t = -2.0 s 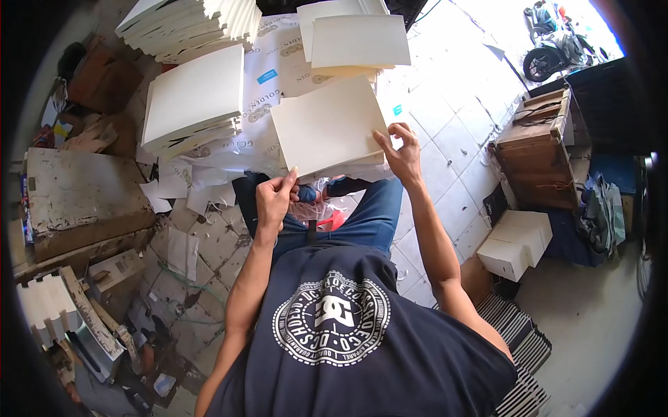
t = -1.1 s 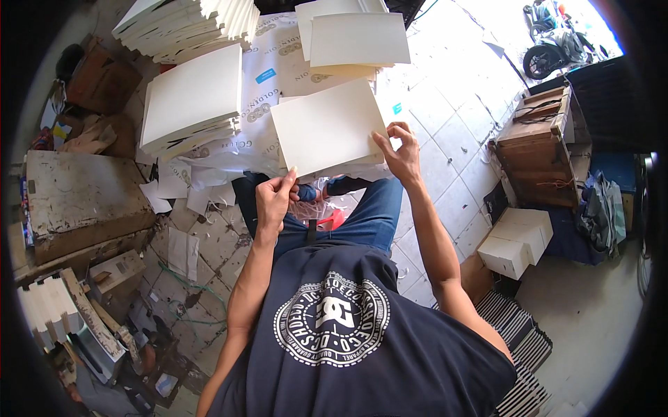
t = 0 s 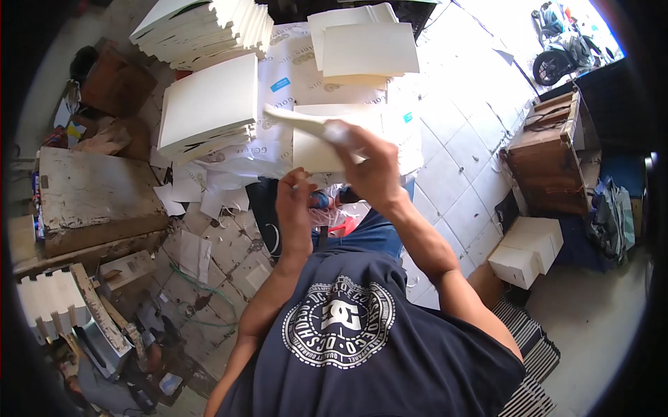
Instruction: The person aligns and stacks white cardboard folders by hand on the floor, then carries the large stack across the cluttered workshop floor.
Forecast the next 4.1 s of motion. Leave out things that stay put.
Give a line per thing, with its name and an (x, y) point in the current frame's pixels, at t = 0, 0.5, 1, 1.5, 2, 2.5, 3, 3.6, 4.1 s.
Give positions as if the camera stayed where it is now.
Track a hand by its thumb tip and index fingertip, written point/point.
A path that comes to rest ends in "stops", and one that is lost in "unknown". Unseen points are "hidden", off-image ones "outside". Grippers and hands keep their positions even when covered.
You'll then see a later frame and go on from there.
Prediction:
white book block: (311, 126) (332, 140) (334, 140) (334, 140) (334, 140) (334, 140) (334, 140) hidden hidden
cream folded sheet: (369, 49) (369, 49) (343, 151) (333, 228) (341, 225) (460, 84) (380, 115) (335, 135) (335, 136)
left hand: (300, 179)/(303, 170) (307, 178)/(314, 186) (306, 188)/(270, 149) (324, 194)/(320, 190) (344, 220)/(340, 216) (299, 188)/(308, 191) (301, 153)/(297, 156) (292, 151)/(279, 172) (291, 151)/(278, 172)
right hand: (337, 144)/(337, 125) (405, 101)/(428, 98) (427, 193)/(429, 184) (348, 199)/(345, 194) (368, 200)/(363, 199) (527, 138)/(547, 125) (445, 143)/(440, 138) (374, 145)/(379, 145) (375, 148)/(381, 149)

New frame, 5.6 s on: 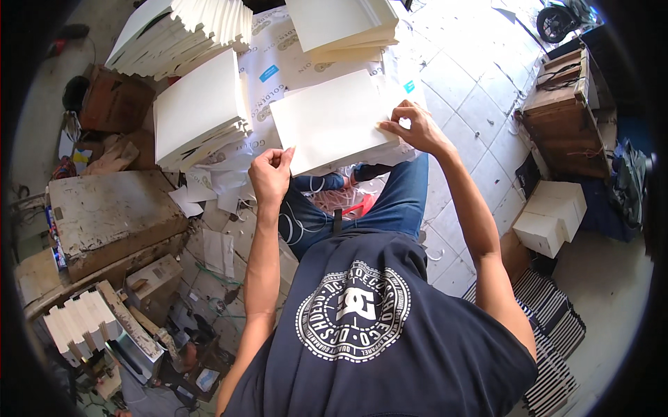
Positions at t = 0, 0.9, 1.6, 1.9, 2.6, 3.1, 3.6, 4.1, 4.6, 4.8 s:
white book block: hidden (333, 124) (335, 120) (298, 159) (177, 109) stops
cream folded sheet: hidden hidden hidden hidden hidden hidden (343, 1) (306, 93) (254, 118) (252, 123)
cream folded sheet: hidden hidden hidden hidden hidden hidden hidden hidden (298, 27) (331, 27)
cream folded sheet: hidden hidden hidden hidden hidden hidden hidden hidden (309, 15) (347, 13)
left hand: (291, 148)/(286, 159) (285, 148)/(280, 160) (297, 160)/(302, 175) (224, 209)/(249, 208) (205, 238)/(211, 231) (241, 201)/(247, 193) (298, 185)/(302, 177) (288, 131)/(291, 116) (233, 151)/(248, 141) (231, 160)/(242, 141)
right hand: (381, 127)/(396, 128) (332, 171)/(314, 160) (370, 162)/(376, 132) (323, 152)/(301, 136) (287, 27)/outside (311, 48)/(316, 24) (325, 11)/(322, 6) (387, 110)/(408, 66) (353, 8)/(353, 11) (370, 1)/outside

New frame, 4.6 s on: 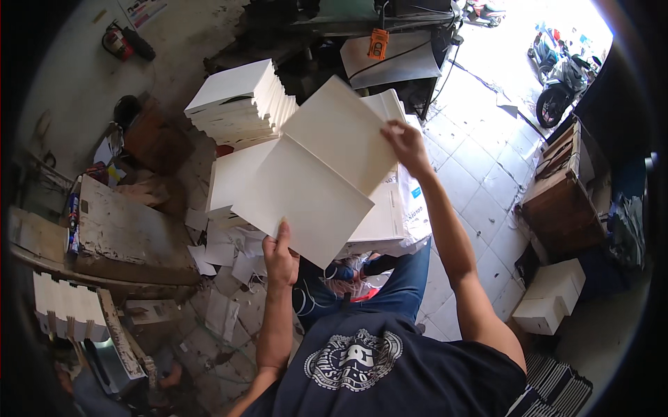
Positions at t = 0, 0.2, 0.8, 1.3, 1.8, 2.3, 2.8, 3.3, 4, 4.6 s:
cream folded sheet: (303, 200) (301, 204) (329, 267) (350, 289) (353, 296) (466, 185) (367, 207) (365, 210) stops
cream folded sheet: (339, 133) (363, 136) (323, 138) stops
cream folded sheet: (350, 127) (377, 126) (370, 132) stops
left hand: (283, 221)/(294, 216) (281, 226)/(289, 216) (366, 313)/(365, 299) (343, 266)/(341, 249) (358, 276)/(354, 273) (314, 249)/(311, 245) (334, 251)/(327, 248) (332, 250)/(328, 246) (334, 243)/(335, 256) (332, 244)/(332, 256)
right hand: (382, 128)/(381, 129) (395, 118)/(403, 106) (377, 250)/(376, 243) (357, 259)/(356, 253) (370, 270)/(367, 269) (502, 201)/(500, 193) (406, 213)/(404, 211) (404, 216)/(403, 212) (402, 218)/(403, 214) (402, 219)/(409, 222)

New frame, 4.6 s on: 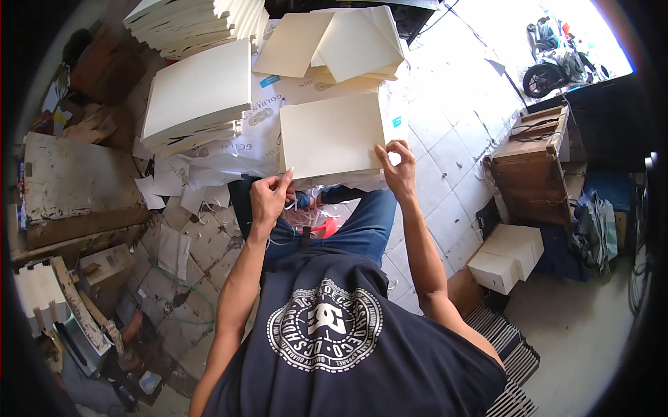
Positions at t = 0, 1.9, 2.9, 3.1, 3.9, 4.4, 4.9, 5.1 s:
white book block: hidden (313, 142) (326, 143) (326, 143) (326, 143) (326, 142) (322, 160) (320, 166)
cream folded sheet: (291, 45) (291, 45) (314, 239) (322, 242) (484, 180) (447, 99) (334, 125) (321, 119)
left hand: (292, 171)/(291, 186) (291, 179)/(299, 186) (342, 211)/(343, 198) (336, 206)/(334, 193) (296, 245)/(290, 241) (287, 173)/(286, 176) (280, 154)/(267, 158) (278, 139)/(262, 156)
right hand: (378, 149)/(385, 153) (317, 95)/(336, 94) (347, 210)/(344, 202) (343, 211)/(340, 208) (522, 211)/(532, 193) (485, 150)/(485, 144) (388, 150)/(384, 148) (363, 145)/(372, 149)

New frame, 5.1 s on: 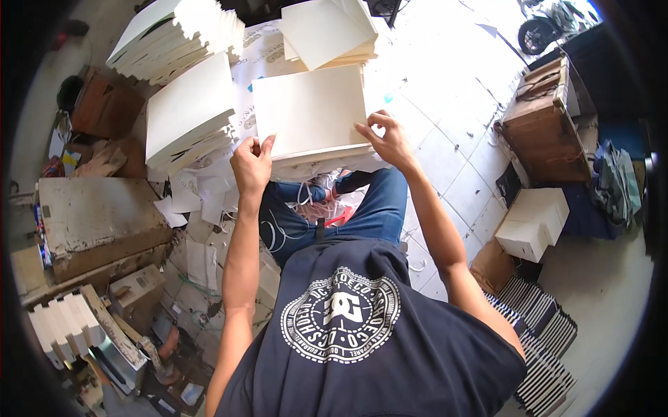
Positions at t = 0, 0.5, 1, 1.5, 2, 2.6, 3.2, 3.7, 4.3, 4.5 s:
white book block: (318, 154) (318, 154) (318, 154) hidden hidden (321, 128) (316, 135) (190, 104) (187, 99) (187, 99)
cream folded sheet: (310, 111) (316, 117) (318, 118) (319, 120) (319, 121) (319, 121) hidden hidden hidden hidden
cream folded sheet: (326, 31) (326, 31) (326, 31) (326, 31) (326, 31) (326, 31) (326, 31) (326, 31) (340, 27) (356, 17)
left hand: (272, 137)/(260, 156) (274, 137)/(267, 153) (276, 136)/(269, 152) (277, 138)/(270, 148) (278, 140)/(271, 148) (276, 155)/(273, 172) (260, 165)/(268, 176) (127, 157)/(143, 138) (94, 184)/(98, 168) (102, 229)/(92, 186)
right hand: (356, 128)/(367, 130) (357, 134)/(370, 138) (358, 135)/(370, 140) (362, 138)/(375, 139) (360, 137)/(373, 140) (289, 191)/(283, 153) (328, 138)/(311, 123) (183, 127)/(174, 107) (379, 28)/(387, 33) (392, 19)/(393, 17)

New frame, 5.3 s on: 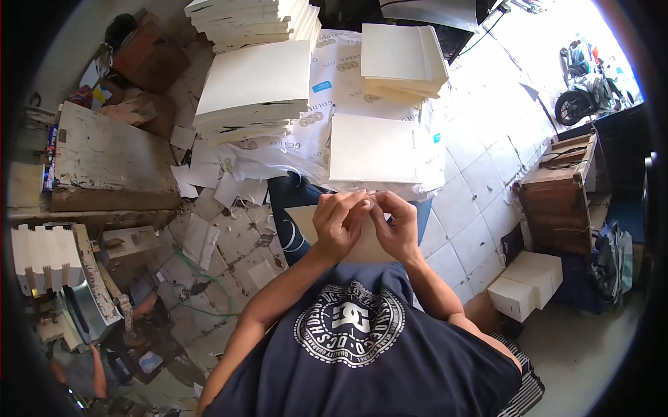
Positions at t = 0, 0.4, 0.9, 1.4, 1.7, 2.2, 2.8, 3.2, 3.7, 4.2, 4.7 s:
cream folded sheet: (355, 231) (443, 193) (384, 134) (381, 144) (379, 147) (377, 148) (375, 147) (375, 148) (373, 148) hidden hidden
left hand: (367, 203)/(365, 192) (332, 245)/(330, 241) (344, 159)/(344, 161) (334, 185)/(325, 176) (334, 181)/(327, 178) (332, 175)/(328, 178) (333, 174)/(329, 188) (334, 173)/(330, 186) (334, 175)/(330, 187) (336, 162)/(348, 171) (346, 177)/(349, 184)
right hand: (370, 203)/(371, 201) (508, 200)/(505, 187) (431, 159)/(430, 160) (420, 162)/(417, 162) (419, 165)/(416, 164) (417, 165)/(415, 165) (413, 165)/(420, 170) (413, 166)/(420, 172) (342, 200)/(353, 165) (370, 169)/(379, 142) (429, 123)/(457, 119)

